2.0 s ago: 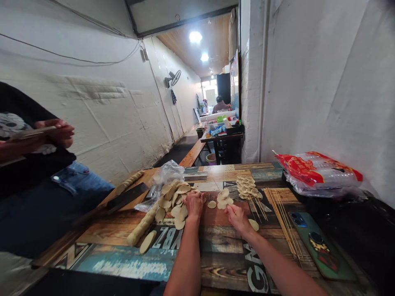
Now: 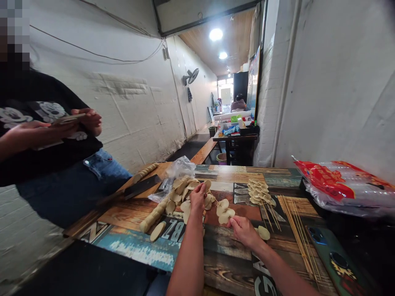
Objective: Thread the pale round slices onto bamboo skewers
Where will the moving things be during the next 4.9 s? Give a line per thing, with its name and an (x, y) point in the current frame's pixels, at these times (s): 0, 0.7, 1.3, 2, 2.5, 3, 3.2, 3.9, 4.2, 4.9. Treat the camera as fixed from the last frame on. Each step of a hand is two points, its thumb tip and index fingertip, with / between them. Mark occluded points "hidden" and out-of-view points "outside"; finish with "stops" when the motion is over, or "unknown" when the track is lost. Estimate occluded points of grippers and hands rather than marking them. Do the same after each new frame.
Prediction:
bamboo skewer loaded with pale slices: (224, 211) (225, 211) (223, 212) (225, 210) (224, 211) (225, 210) (225, 210) (231, 200) (230, 204) (237, 189)
pale round slice: (206, 186) (207, 187) (205, 189) (210, 187) (210, 186) (213, 186) (211, 186) (228, 188) (229, 195) (234, 180)
left hand: (206, 183)/(205, 183) (209, 184)/(208, 184) (205, 184)/(204, 185) (211, 186)/(209, 183) (210, 186)/(208, 183) (212, 186)/(211, 184) (212, 186)/(210, 186) (222, 188)/(221, 189) (226, 188)/(229, 190) (230, 190)/(232, 194)
right hand: (231, 219)/(228, 230) (231, 218)/(229, 229) (229, 219)/(228, 230) (230, 217)/(230, 227) (231, 218)/(230, 228) (231, 218)/(230, 228) (231, 217)/(230, 228) (236, 209)/(233, 218) (234, 211)/(231, 222) (247, 203)/(242, 211)

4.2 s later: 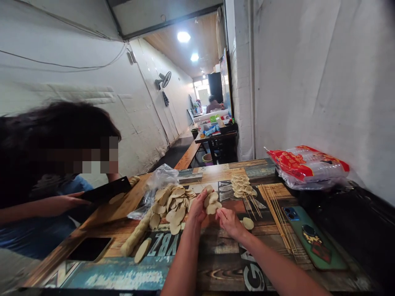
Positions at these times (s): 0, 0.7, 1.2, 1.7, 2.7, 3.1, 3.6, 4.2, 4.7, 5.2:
bamboo skewer loaded with pale slices: (213, 204) (218, 188) (241, 177) (215, 204) (212, 207) stops
pale round slice: (211, 195) (214, 179) (238, 166) (208, 199) stops
pale round slice: hidden hidden (236, 217) (191, 194) (192, 193) (194, 193) (194, 194) (194, 195) (195, 193) (197, 191)
left hand: (207, 189)/(211, 190) (211, 189)/(214, 193) (236, 216)/(232, 215) (196, 191)/(193, 191) (190, 189)/(190, 190) (191, 189)/(192, 190) (192, 190)/(191, 191) (194, 190)/(193, 192) stops
right hand: (217, 209)/(216, 221) (228, 199)/(224, 208) (243, 186)/(239, 195) (223, 210)/(226, 219) (221, 213)/(226, 222) stops

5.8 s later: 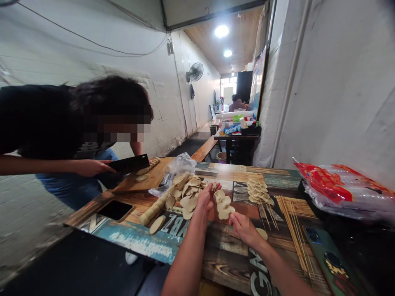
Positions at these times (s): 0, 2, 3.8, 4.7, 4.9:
bamboo skewer loaded with pale slices: (223, 205) (256, 193) (256, 193) hidden hidden
thin bamboo skewer: hidden hidden (295, 228) (233, 202) (232, 203)
left hand: (211, 183)/(214, 183) (223, 198)/(221, 198) (300, 264)/(303, 260) (203, 223)/(205, 221) (194, 211)/(197, 209)
right hand: (230, 214)/(231, 226) (266, 215)/(267, 223) (294, 228)/(293, 233) (238, 205)/(234, 205) (235, 210)/(231, 210)

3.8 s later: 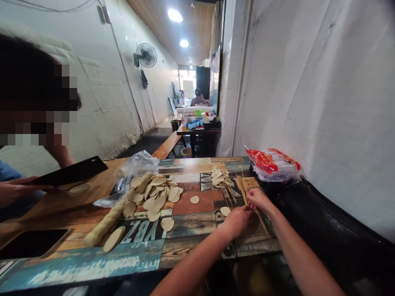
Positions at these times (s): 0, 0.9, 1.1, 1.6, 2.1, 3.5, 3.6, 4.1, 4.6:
thin bamboo skewer: (249, 197) (202, 189) (201, 191) (197, 193) (198, 192) (211, 195) (212, 197) (198, 193) (190, 196)
small pale round slice: hidden hidden hidden (179, 190) hidden (203, 198) (202, 198) (185, 184) (175, 181)
left hand: (252, 220)/(254, 217) (174, 216)/(176, 214) (163, 208)/(166, 206) (178, 193)/(176, 194) unknown
right hand: (248, 198)/(248, 201) (206, 191)/(203, 192) (204, 196)/(201, 197) (204, 200)/(201, 202) (204, 200)/(201, 202) (205, 196)/(207, 198) (205, 196)/(208, 198) (202, 199)/(200, 207) (199, 205)/(193, 208)

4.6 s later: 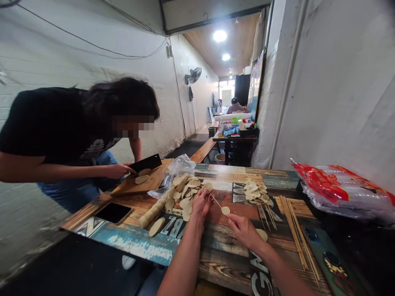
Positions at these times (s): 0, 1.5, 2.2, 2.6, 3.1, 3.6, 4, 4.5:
small pale round slice: (208, 187) (227, 211) stops
pale oval slice: hidden (212, 195) (211, 186) (212, 187) (211, 186) (213, 187) stops
left hand: (207, 188)/(206, 187) (215, 193)/(214, 189) (211, 187)/(210, 191) (212, 188)/(211, 191) (211, 187)/(209, 191) (212, 188)/(211, 192) (213, 188)/(213, 188) (214, 189)/(214, 187)

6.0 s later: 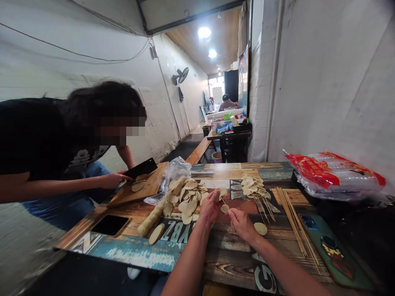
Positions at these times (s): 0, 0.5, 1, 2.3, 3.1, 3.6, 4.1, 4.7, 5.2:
thin bamboo skewer: (224, 204) (227, 204) (233, 197) (231, 199) (221, 201) (219, 206) stops
small pale round slice: (225, 209) (228, 203) (230, 198) (230, 200) (223, 207) (222, 212) stops
pale oval slice: (222, 192) (224, 193) (235, 194) (233, 195) (225, 203) (223, 208) stops
left hand: (219, 190)/(219, 190) (221, 191)/(224, 192) (219, 195)/(219, 194) (210, 191)/(206, 190) (203, 184)/(201, 184) (199, 183)/(196, 181) (198, 183)/(197, 181) (204, 184)/(201, 180) (202, 183)/(198, 180)
right hand: (228, 210)/(224, 217) (228, 207)/(226, 217) (233, 202)/(231, 212) (234, 205)/(231, 213) (228, 212)/(226, 221) (227, 216)/(225, 226) stops

